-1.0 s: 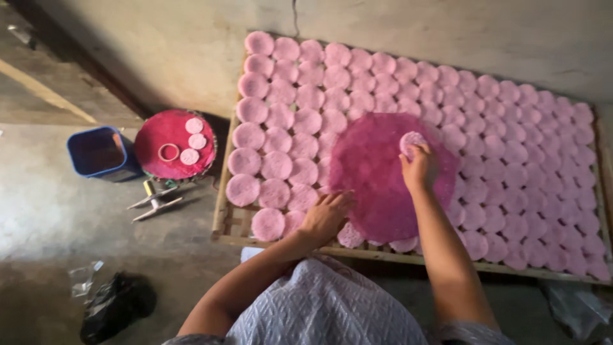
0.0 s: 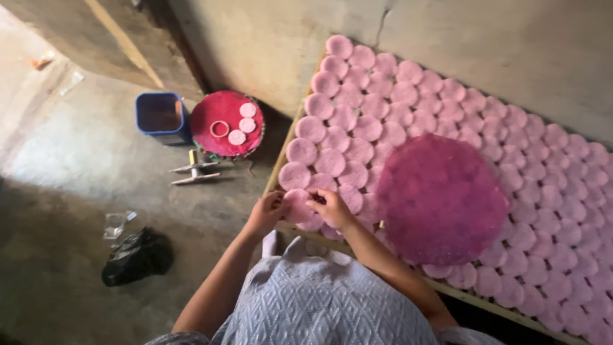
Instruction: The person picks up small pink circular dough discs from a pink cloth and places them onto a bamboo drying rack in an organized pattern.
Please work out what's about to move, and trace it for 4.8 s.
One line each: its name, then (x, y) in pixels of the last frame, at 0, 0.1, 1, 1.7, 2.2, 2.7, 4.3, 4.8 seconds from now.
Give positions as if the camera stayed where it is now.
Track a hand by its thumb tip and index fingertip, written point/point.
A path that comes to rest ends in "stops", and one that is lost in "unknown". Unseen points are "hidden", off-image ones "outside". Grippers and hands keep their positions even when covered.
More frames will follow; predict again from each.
round dark pink cloth: (442, 199) (442, 199) (442, 199) (509, 225) outside outside outside hidden
left hand: (293, 204)/(292, 202) (284, 208)/(282, 199) (296, 207)/(297, 194) (413, 226)/(413, 209) (506, 247)/(505, 231) outside outside outside
right hand: (309, 202)/(307, 195) (301, 202)/(302, 195) (335, 203)/(343, 195) (502, 196)/(505, 195) outside outside unknown

